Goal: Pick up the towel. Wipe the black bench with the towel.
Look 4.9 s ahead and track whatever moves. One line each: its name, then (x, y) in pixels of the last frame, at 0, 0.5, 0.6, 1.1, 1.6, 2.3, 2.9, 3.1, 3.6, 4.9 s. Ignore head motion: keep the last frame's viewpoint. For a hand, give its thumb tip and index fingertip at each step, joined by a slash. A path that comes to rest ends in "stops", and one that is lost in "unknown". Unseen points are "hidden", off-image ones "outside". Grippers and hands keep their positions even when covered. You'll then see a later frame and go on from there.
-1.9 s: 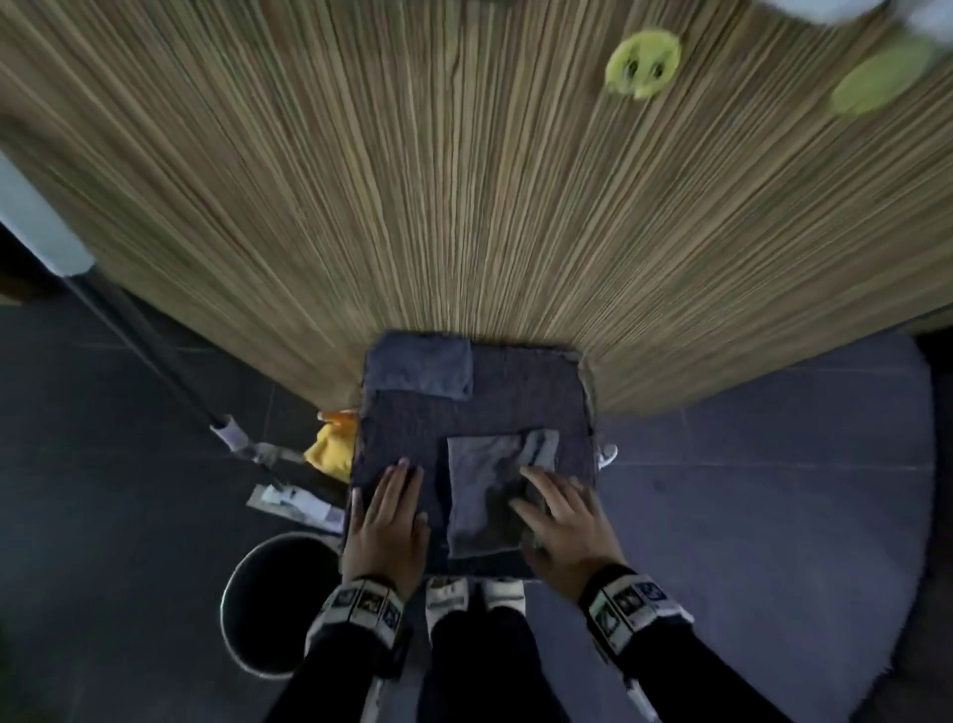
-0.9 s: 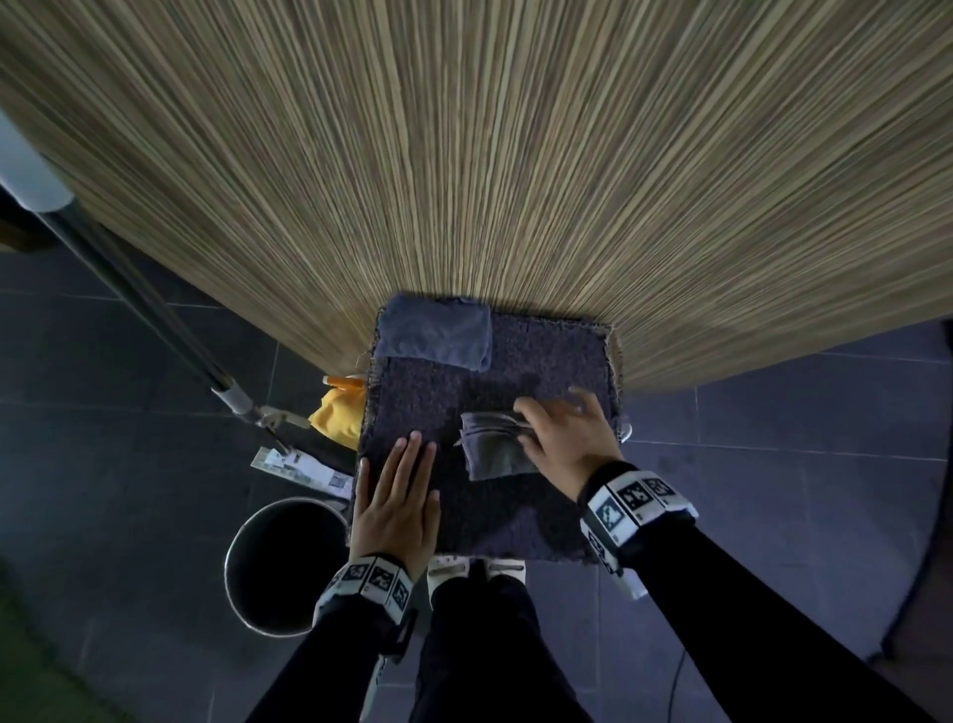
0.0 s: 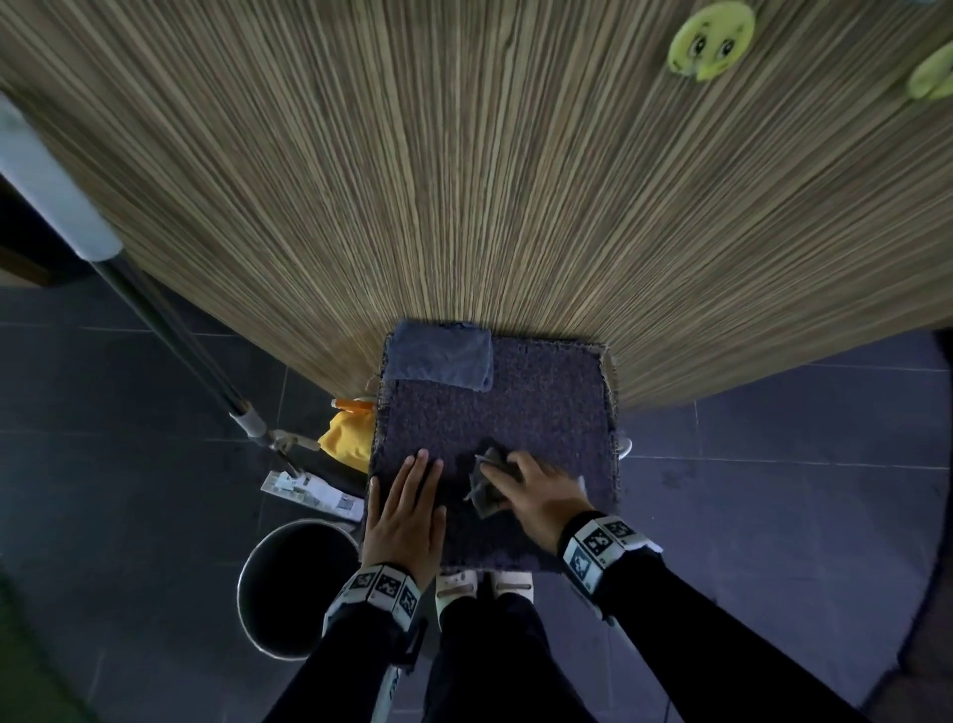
small gray towel: (503, 483) (548, 454) (555, 461) (554, 482) (472, 607) outside outside outside hidden outside
left hand: (440, 506)/(437, 463) (456, 482)/(456, 443) (456, 490)/(455, 450) (441, 563)/(424, 509) outside outside unknown
right hand: (513, 501)/(480, 460) (550, 480)/(542, 423) (550, 492)/(547, 436) (550, 546)/(543, 470) (501, 716)/(443, 666) outside unknown

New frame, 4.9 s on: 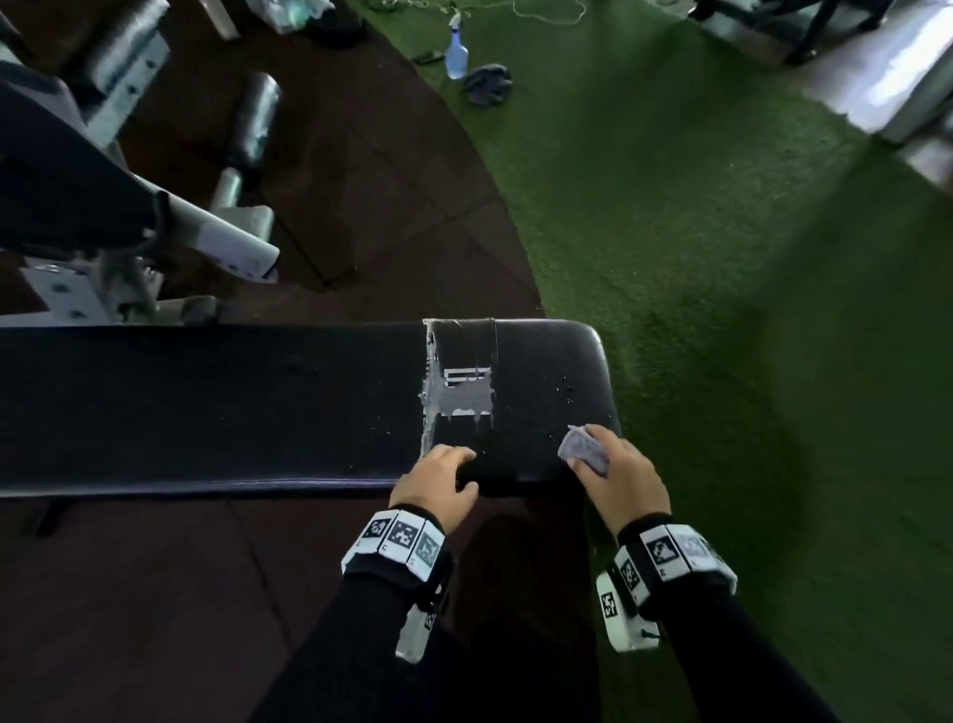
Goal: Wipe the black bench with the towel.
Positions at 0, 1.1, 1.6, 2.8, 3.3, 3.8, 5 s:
small gray towel: (584, 449) (527, 430) (590, 422) (528, 474) (529, 484) (535, 482) (601, 354)
left hand: (475, 479)/(475, 451) (470, 449)/(469, 415) (469, 448)/(469, 415) (461, 446)/(468, 415) (463, 446)/(468, 415) (467, 449)/(468, 416) (472, 443)/(469, 406)
right hand: (573, 460)/(582, 427) (501, 439)/(496, 406) (576, 431)/(576, 399) (516, 494)/(496, 472) (527, 497)/(502, 490) (525, 495)/(504, 482) (589, 349)/(599, 326)

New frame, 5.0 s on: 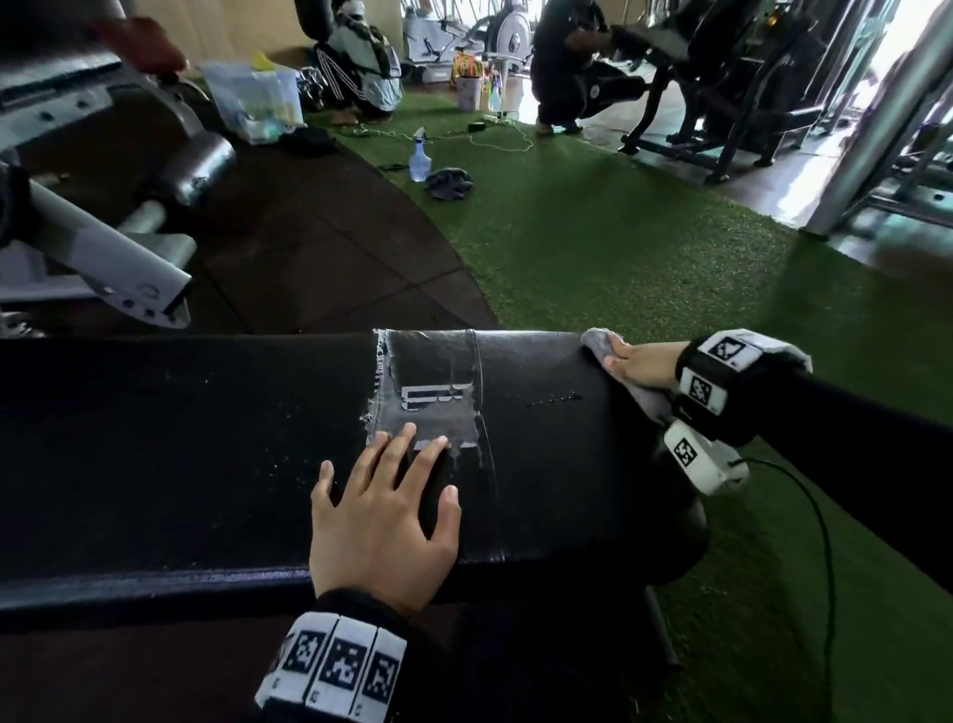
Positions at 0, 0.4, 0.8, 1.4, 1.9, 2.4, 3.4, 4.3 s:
small gray towel: (622, 370) (492, 367) (596, 364) (540, 403) (531, 337) (507, 338) (372, 338) (352, 383)
left hand: (448, 488)/(441, 433) (448, 490)/(441, 441) (450, 489)/(440, 442) (447, 487)/(439, 430) (341, 458)/(327, 410) (344, 457)/(322, 410) (344, 462)/(326, 414) (250, 479)/(215, 433)
right hand: (608, 360)/(613, 337) (485, 374)/(465, 342) (600, 376)/(581, 338) (547, 421)/(507, 385) (535, 342)/(528, 314) (511, 343)/(511, 334) (380, 340)/(368, 329) (362, 421)/(301, 386)

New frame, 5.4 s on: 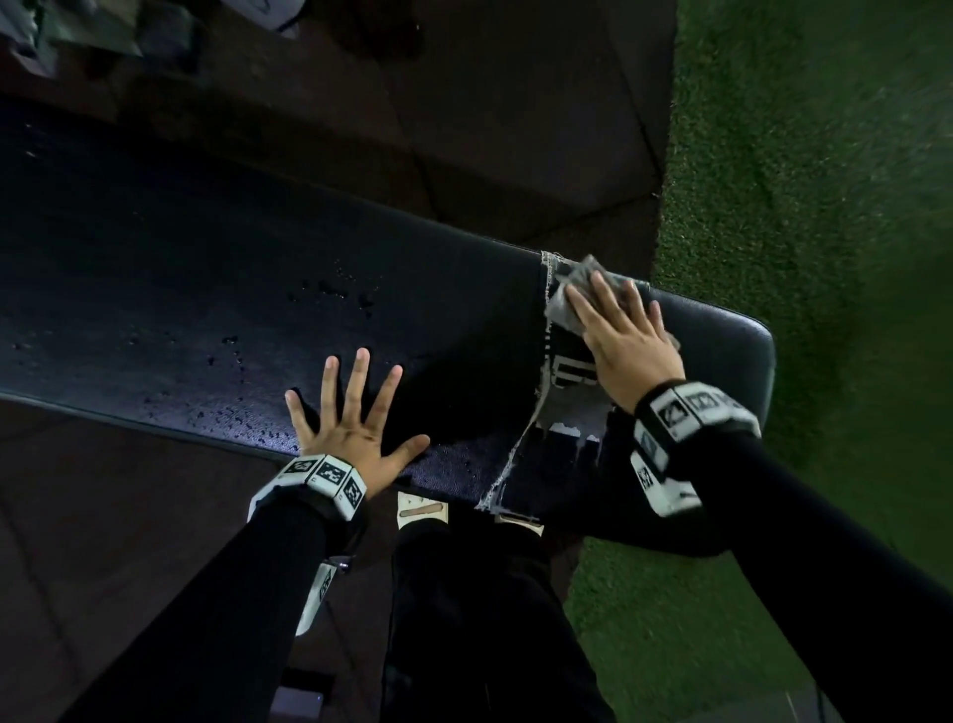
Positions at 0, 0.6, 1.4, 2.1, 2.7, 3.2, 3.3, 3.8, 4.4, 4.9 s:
small gray towel: (596, 303) (532, 387) (443, 425) (490, 379) (519, 415) (427, 466) (441, 478) (440, 466) (346, 466) (342, 465)
left hand: (430, 437)/(395, 362) (429, 437)/(396, 361) (361, 436)/(352, 379) (360, 439)/(351, 379) (363, 433)/(350, 378) (371, 467)/(334, 428) (398, 483)/(348, 454) (472, 464)/(392, 469) (346, 449)/(298, 476) (346, 450)/(291, 477)
right hand: (597, 339)/(573, 284) (526, 423)/(506, 374) (442, 466)/(406, 418) (484, 419)/(462, 367) (517, 446)/(504, 397) (446, 503)/(425, 455) (484, 475)/(471, 424) (518, 454)/(517, 394) (520, 455)/(515, 394) (459, 393)/(486, 327)

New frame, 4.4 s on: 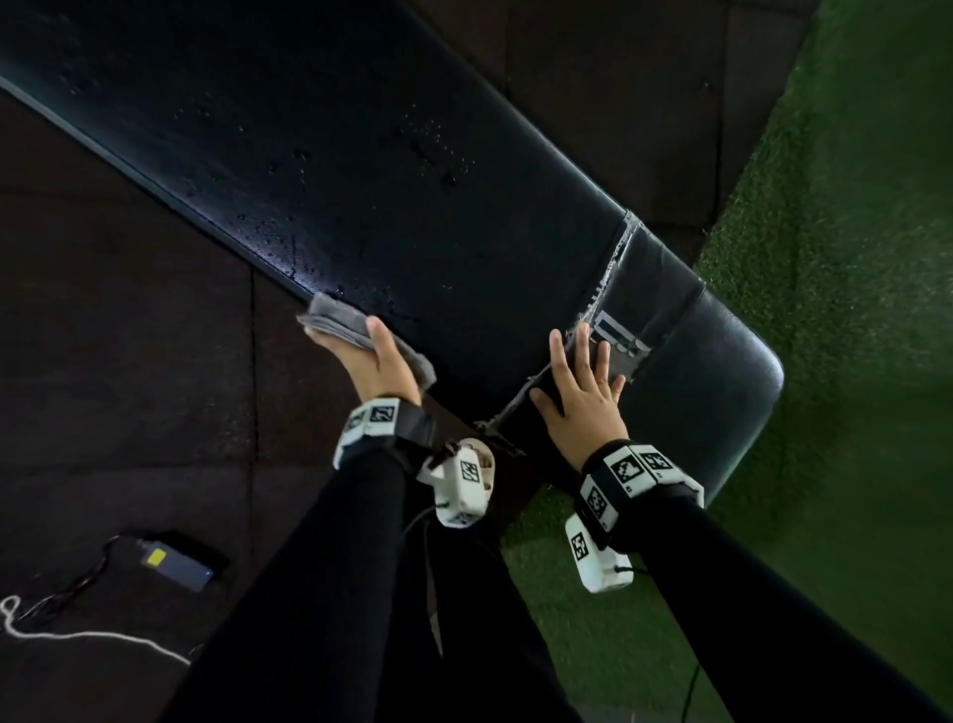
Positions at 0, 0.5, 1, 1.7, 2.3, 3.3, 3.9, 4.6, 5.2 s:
small gray towel: (362, 335) (364, 329) (239, 205) (313, 258) (423, 300) (421, 268) (398, 216) (508, 171) (464, 91)
left hand: (372, 316)/(309, 327) (374, 316)/(306, 322) (285, 219)/(230, 170) (328, 289)/(313, 232) (427, 332)/(430, 280) (367, 209)/(349, 155) (289, 153)/(252, 83) (292, 148)/(252, 79) (296, 150)/(259, 77)
right hand: (532, 391)/(552, 331) (504, 307)/(552, 256) (500, 306)/(544, 250) (502, 305)/(545, 249) (502, 307)/(545, 249) (505, 301)/(547, 254) (378, 258)/(382, 187) (489, 206)/(495, 145) (458, 127)/(449, 66)

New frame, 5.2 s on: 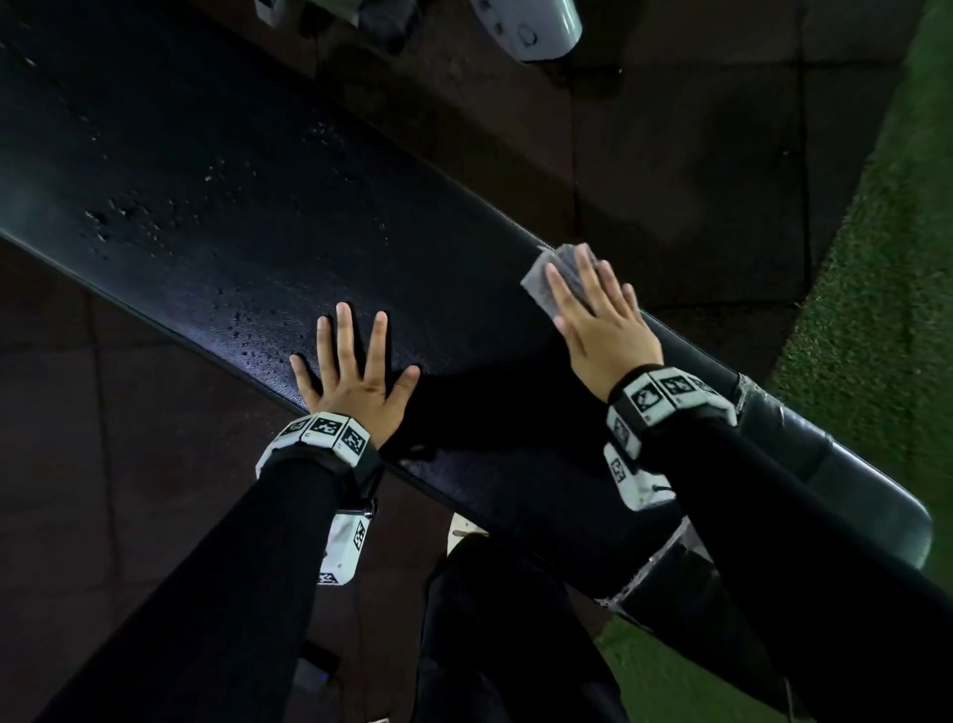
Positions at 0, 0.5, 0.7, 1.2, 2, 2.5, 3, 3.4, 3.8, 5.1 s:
small gray towel: (569, 288) (517, 350) (550, 275) (630, 310) (567, 270) (439, 174) (367, 230) (497, 230) (366, 231) (410, 328)
left hand: (420, 366)/(386, 308) (418, 364)/(384, 307) (418, 366)/(384, 306) (418, 363)/(383, 308) (298, 312)/(258, 258) (287, 298)/(249, 245) (290, 298)/(252, 242) (287, 297)/(253, 243) (294, 301)/(253, 242) (313, 308)/(268, 261)
right hand: (563, 319)/(553, 267) (524, 395)/(490, 337) (545, 309)/(533, 255) (635, 314)/(636, 284) (569, 279)/(577, 247) (443, 184)/(446, 146) (366, 277)/(344, 224) (490, 263)/(486, 202) (367, 277)/(344, 223) (499, 294)/(551, 244)

